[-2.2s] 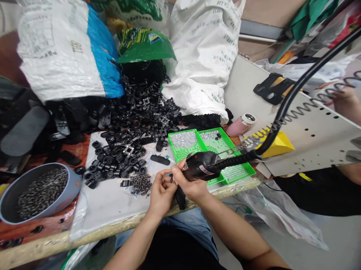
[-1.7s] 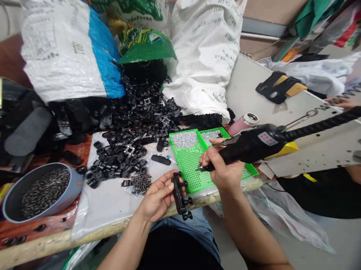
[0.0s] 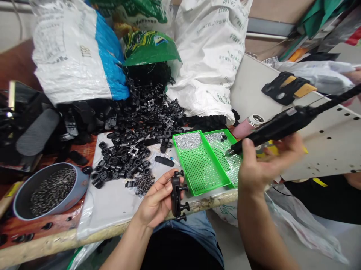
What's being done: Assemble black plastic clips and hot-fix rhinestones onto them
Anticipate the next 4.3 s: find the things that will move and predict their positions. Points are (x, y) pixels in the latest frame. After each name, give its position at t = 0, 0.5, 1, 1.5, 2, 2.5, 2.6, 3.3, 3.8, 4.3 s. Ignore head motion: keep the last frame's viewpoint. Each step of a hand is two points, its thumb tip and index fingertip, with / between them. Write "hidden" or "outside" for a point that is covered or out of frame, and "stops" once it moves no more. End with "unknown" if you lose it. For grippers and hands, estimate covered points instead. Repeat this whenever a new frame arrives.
black electric screwdriver: (274, 130) (300, 126) stops
black wheeled plastic assembly: (177, 196) (170, 201) (169, 202) (168, 196) (167, 194) (169, 188) (164, 184) (133, 173) (142, 170) (157, 178)
left hand: (173, 186)/(176, 172) (171, 185)/(179, 182) (172, 190)/(174, 193) (168, 185)/(176, 184) (163, 190)/(173, 180) (166, 194)/(168, 175) (163, 192)/(163, 174) (133, 179)/(126, 166) (146, 178)/(137, 162) (165, 182)/(160, 169)
right hand: (238, 143)/(273, 131) (183, 190)/(170, 181) (179, 191)/(170, 187) (182, 187)/(173, 179) (180, 182)/(172, 175) (180, 178)/(173, 173) (178, 170)/(173, 167) (146, 172)/(145, 167) (152, 172)/(146, 165) (166, 172)/(168, 169)

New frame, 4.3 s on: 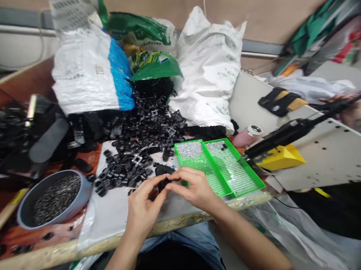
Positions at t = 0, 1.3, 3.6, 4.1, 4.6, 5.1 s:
black electric screwdriver: (281, 137) (263, 143) (252, 156) stops
black wheeled plastic assembly: (162, 185) (177, 183) hidden hidden hidden hidden
black wheeled plastic chassis: hidden hidden (150, 154) (134, 180) (138, 184) (147, 198)
left hand: (169, 189)/(165, 176) (177, 180)/(172, 175) unknown
right hand: (171, 179)/(172, 176) (246, 140)/(243, 148) (152, 159)/(146, 154) (145, 177)/(143, 173) (165, 201)/(163, 203) (158, 186)/(155, 186)

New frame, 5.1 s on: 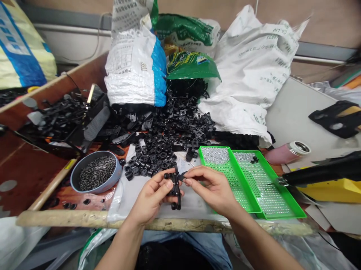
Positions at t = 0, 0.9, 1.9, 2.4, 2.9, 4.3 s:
black wheeled plastic chassis: (175, 188) (179, 192) (168, 180) (172, 180) (175, 182) (211, 166)
left hand: (173, 181)/(175, 171) (179, 183)/(181, 174) (167, 177)/(165, 169) (170, 178)/(169, 168) (174, 177)/(171, 171) (190, 161)/(188, 156)
right hand: (187, 180)/(184, 180) (191, 185)/(184, 183) (186, 191)/(181, 192) (182, 184)/(179, 184) (183, 184)/(180, 185) (212, 164)/(210, 166)

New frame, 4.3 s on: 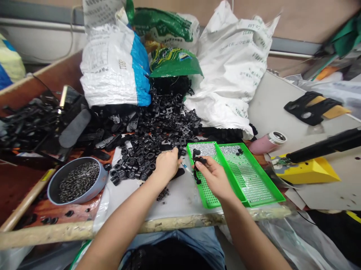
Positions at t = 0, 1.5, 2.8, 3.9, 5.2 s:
black wheeled plastic chassis: (197, 165) (192, 175) (184, 188) (178, 211) (176, 206)
black plastic clip body: hidden (175, 182) (180, 177) (175, 199) (174, 204)
flat black oval plate: (178, 173) (178, 173) (178, 173) (178, 173) (174, 201)
left hand: (179, 161)/(176, 156) (176, 175)/(179, 170) (184, 189)/(181, 172) (181, 202)/(182, 196) (167, 177)/(184, 189)
right hand: (197, 162)/(196, 165) (188, 168)/(190, 163) (181, 181)/(188, 177) (177, 202)/(183, 200) (174, 193)/(169, 198)

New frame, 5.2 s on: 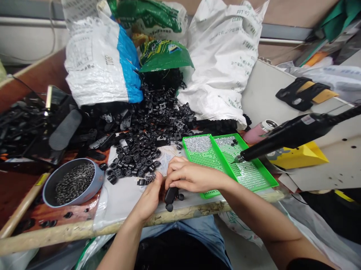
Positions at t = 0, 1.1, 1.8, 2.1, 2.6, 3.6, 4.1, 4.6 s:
black electric screwdriver: (288, 135) (288, 135) (288, 135) (288, 135) (288, 135) (247, 137) (238, 152) (216, 158)
black wheeled plastic chassis: (172, 200) (176, 182) (181, 191) (182, 190) (187, 198) (190, 184) stops
black plastic clip body: (170, 197) (176, 178) (180, 187) (182, 187) (187, 195) hidden hidden hidden
flat black oval plate: (170, 194) (176, 174) (179, 184) (181, 184) (185, 192) (188, 177) stops
left hand: (162, 172)/(180, 182) (171, 179)/(173, 171) (173, 187)/(176, 177) (173, 189)/(178, 177) (183, 191)/(189, 179) (195, 181)/(188, 171) (195, 183)/(191, 173) (194, 184)/(192, 180)
right hand: (169, 187)/(165, 192) (185, 179)/(179, 175) (192, 177)/(180, 174) (194, 181)/(184, 173) (204, 175)/(198, 168) (222, 136)/(225, 137) (204, 154)/(207, 150) (186, 164)/(191, 165)

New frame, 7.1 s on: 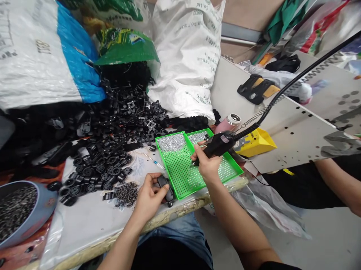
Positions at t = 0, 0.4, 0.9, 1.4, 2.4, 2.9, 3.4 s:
black electric screwdriver: (218, 145) (222, 147) (187, 154) (190, 152) (186, 151) (181, 161) (235, 130)
black wheeled plastic chassis: (166, 193) (167, 193) (167, 195) (167, 194) (167, 194) (167, 196) (149, 191)
flat black oval plate: (165, 187) (165, 187) (165, 189) (166, 187) (165, 186) (164, 188) (147, 184)
left hand: (170, 185)/(160, 176) (169, 186)/(164, 176) (169, 187)/(166, 177) (168, 187)/(166, 177) (168, 188)/(166, 177) (168, 189)/(166, 180) (147, 193)/(144, 170)
right hand: (195, 144)/(200, 144) (196, 145)/(201, 145) (159, 160)/(165, 157) (162, 157)/(170, 153) (159, 157)/(166, 155) (151, 167)/(161, 169) (208, 140)/(237, 122)

